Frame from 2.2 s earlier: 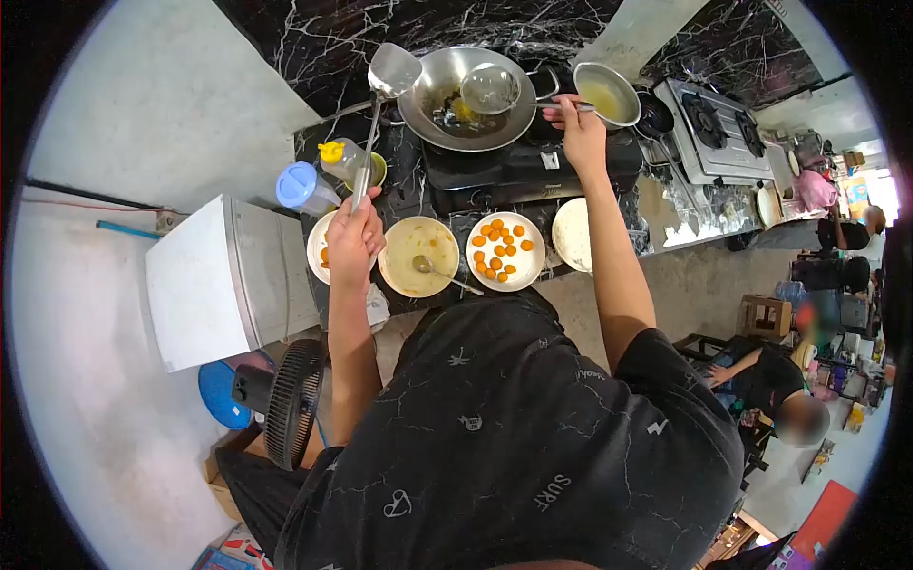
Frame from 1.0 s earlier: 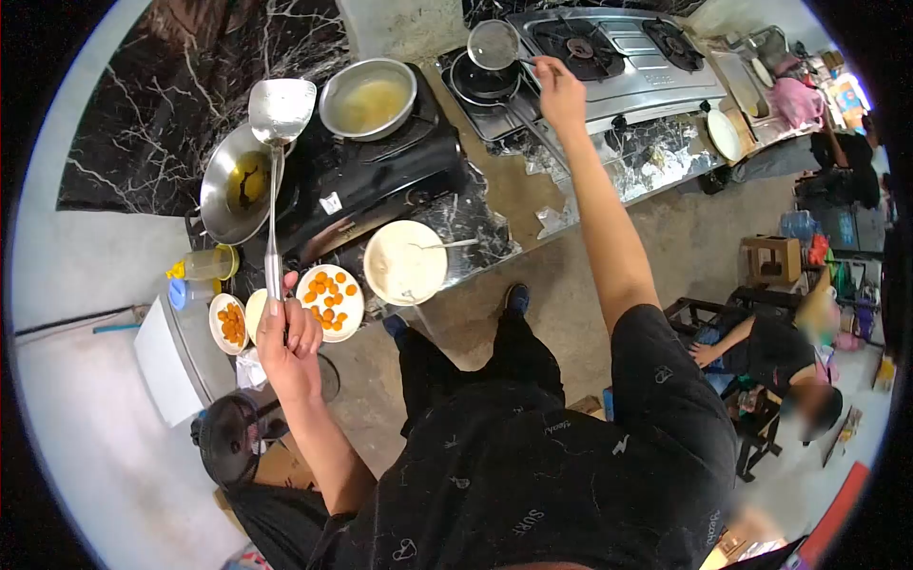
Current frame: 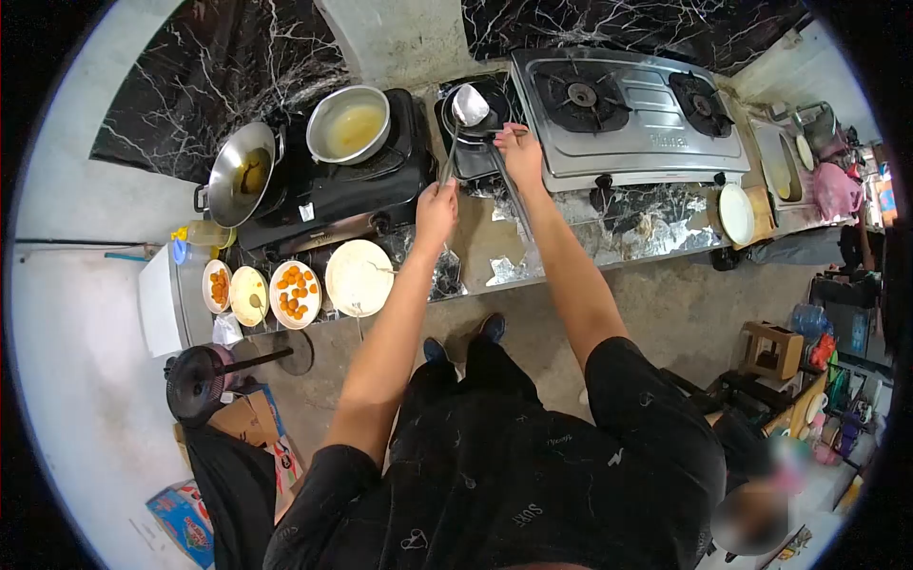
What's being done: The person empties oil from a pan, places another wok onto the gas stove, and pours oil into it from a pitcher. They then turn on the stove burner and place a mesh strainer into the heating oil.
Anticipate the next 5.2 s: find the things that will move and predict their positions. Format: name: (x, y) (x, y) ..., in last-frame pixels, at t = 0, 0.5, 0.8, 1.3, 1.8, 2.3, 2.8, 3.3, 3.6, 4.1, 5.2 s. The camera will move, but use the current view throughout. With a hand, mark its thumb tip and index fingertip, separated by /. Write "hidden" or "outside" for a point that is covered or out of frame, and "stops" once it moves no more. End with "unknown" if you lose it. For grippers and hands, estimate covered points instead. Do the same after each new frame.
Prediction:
left hand: (452, 179)/(451, 197) (469, 173)/(474, 183) (478, 199)/(478, 204) (479, 209)/(479, 215) (287, 447)/(320, 489) (148, 518)/(178, 538) outside outside (263, 452)/(269, 449) (168, 313)/(170, 304) (254, 309)/(250, 307)
right hand: (507, 129)/(504, 128) (508, 193)/(511, 183) (514, 255)/(510, 245) (528, 318)/(521, 312) (510, 376)/(507, 369) (410, 403)/(410, 400) (412, 420)/(413, 416) (423, 438)/(425, 434) (387, 449)/(395, 451) (262, 369)/(270, 370) (319, 305)/(322, 303)

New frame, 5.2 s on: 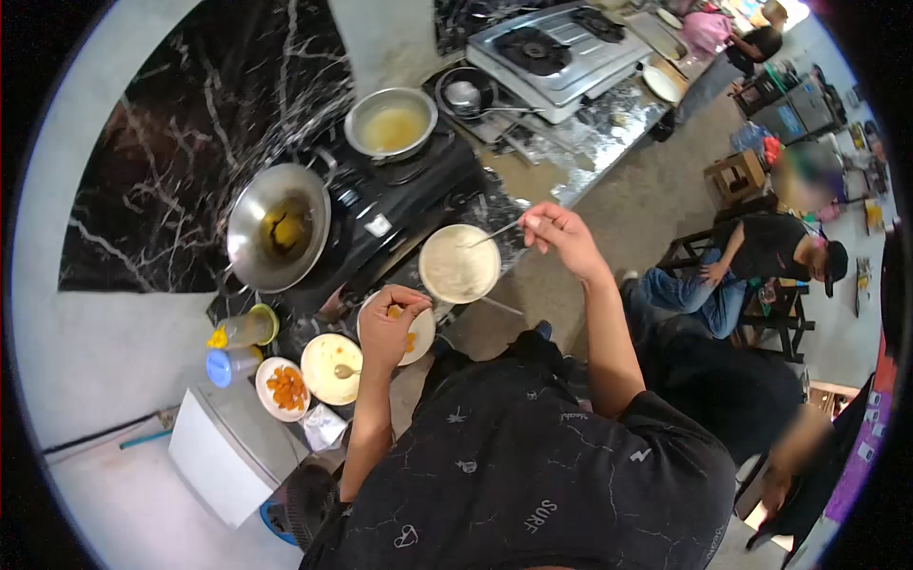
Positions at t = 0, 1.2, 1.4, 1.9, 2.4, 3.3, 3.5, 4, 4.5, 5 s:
left hand: (424, 304)/(417, 306) (708, 175)/(709, 174) (725, 134)/(726, 133) (753, 124)/(752, 124) (790, 146)/(788, 149) (794, 120)/(793, 121) (789, 108)/(789, 111) (762, 77)/(762, 79) (747, 66)/(747, 67) (744, 68)/(744, 68)
right hand: (531, 219)/(523, 225) (720, 232)/(714, 231) (726, 197)/(721, 197) (750, 175)/(746, 174) (783, 178)/(780, 177) (785, 133)/(783, 133) (786, 126)/(783, 126) (789, 108)/(787, 108) (771, 76)/(769, 76) (746, 68)/(745, 69)

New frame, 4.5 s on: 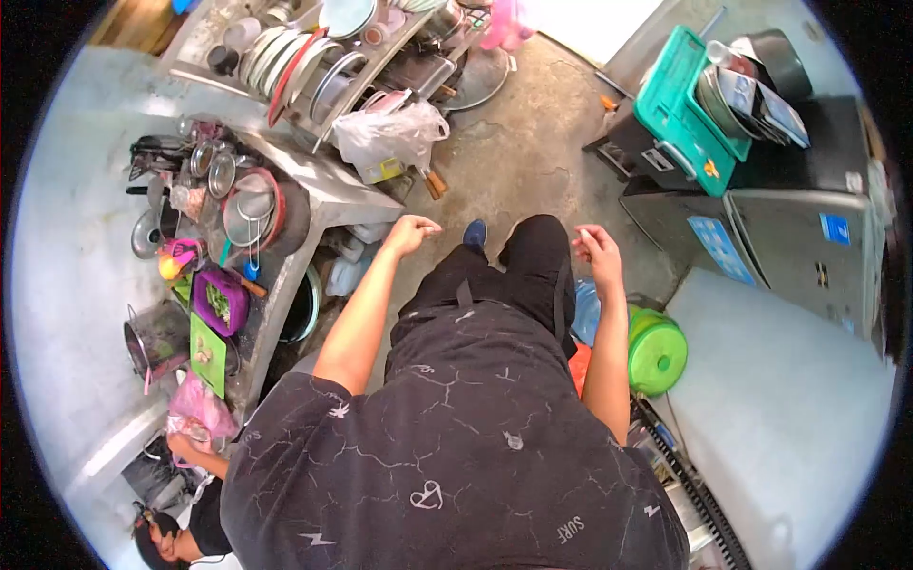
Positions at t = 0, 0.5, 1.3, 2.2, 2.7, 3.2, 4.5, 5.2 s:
steel pan with wooden handle: hidden (449, 88) (404, 133) (397, 129) (400, 128) (404, 130) (400, 123) (402, 113)
left hand: (431, 231)/(439, 228) (494, 168)/(498, 166) (441, 183)/(420, 189) (423, 181)/(422, 184) (414, 178)/(412, 182) (419, 177)/(416, 180) (404, 168)/(402, 172) (401, 147)/(403, 151)
right hand: (584, 232)/(577, 229) (543, 128)/(539, 132) (509, 185)/(506, 188) (511, 188)/(508, 192) (506, 191)/(505, 195) (420, 158)/(423, 155) stops

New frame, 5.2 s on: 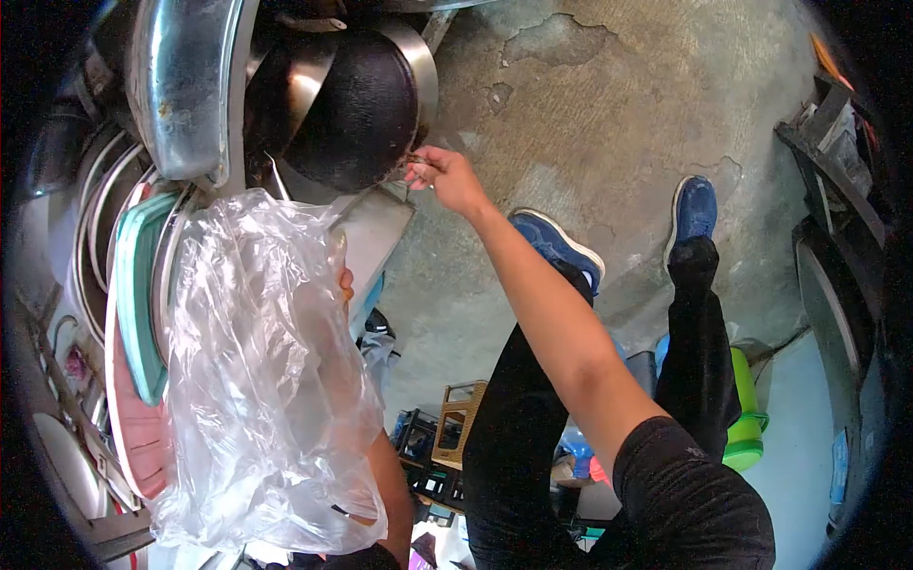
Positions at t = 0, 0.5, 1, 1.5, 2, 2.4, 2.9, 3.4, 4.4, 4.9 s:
two-handled aluminium wok with black underside: (357, 114) (372, 104) (493, 135) (717, 235) hidden hidden outside outside (419, 548) (366, 524)
steel pan with wooden handle: (285, 100) (285, 94) (316, 95) (375, 92) (263, 196) hidden hidden hidden hidden hidden
left hand: (306, 247)/(319, 248) (329, 246)/(334, 243) (385, 223)/(385, 230) (452, 195)/(440, 198) (441, 403)/(481, 387) outside/(590, 562) (492, 551)/(500, 542) outside outside (367, 549)/(369, 547)
right hand: (416, 164)/(408, 163) (451, 151)/(444, 153) (583, 219)/(574, 213) (722, 332)/(715, 325) unknown

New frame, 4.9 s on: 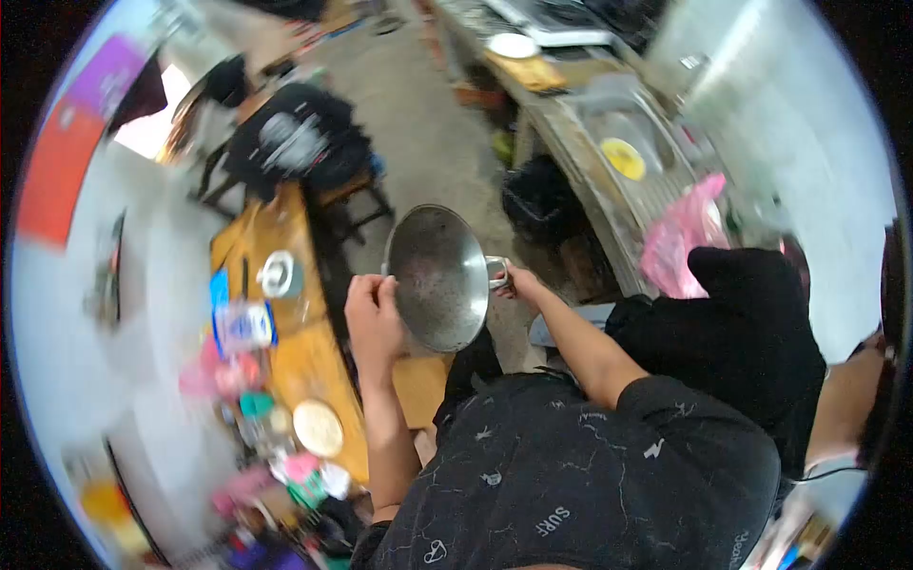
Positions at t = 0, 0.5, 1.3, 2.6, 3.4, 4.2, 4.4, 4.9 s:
two-handled aluminium wok with black underside: (435, 278) (487, 111) outside outside outside outside outside outside
left hand: (389, 281)/(388, 286) (436, 57)/(436, 63) outside outside outside outside stops
right hand: (509, 261)/(496, 274) (548, 145)/(541, 155) outside outside outside outside outside outside

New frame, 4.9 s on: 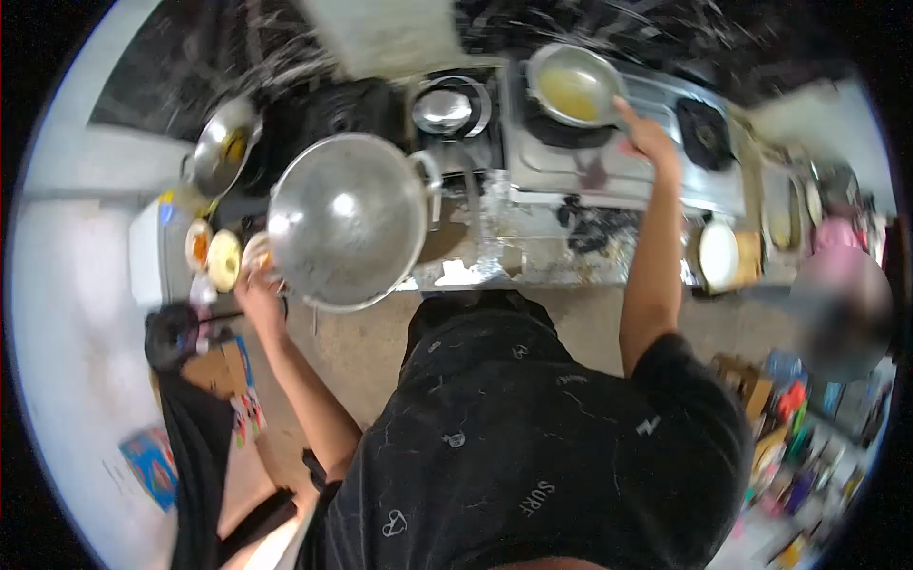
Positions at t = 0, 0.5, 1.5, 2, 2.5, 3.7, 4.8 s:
two-handled aluminium wok with black underside: (348, 221) (347, 176) (325, 116) (322, 116) (322, 116) (315, 117) (309, 118)
left hand: (253, 265)/(257, 264) (255, 198)/(261, 198) (250, 194)/(250, 181) (220, 312)/(229, 319) (163, 177)/(158, 173) (192, 160)/(189, 162) (191, 158)/(189, 157)
right hand: (617, 104)/(626, 140) (429, 134)/(433, 129) (396, 83)/(403, 91) (348, 170)/(353, 183) (243, 179)/(250, 171) (245, 146)/(254, 140) (237, 140)/(243, 140)

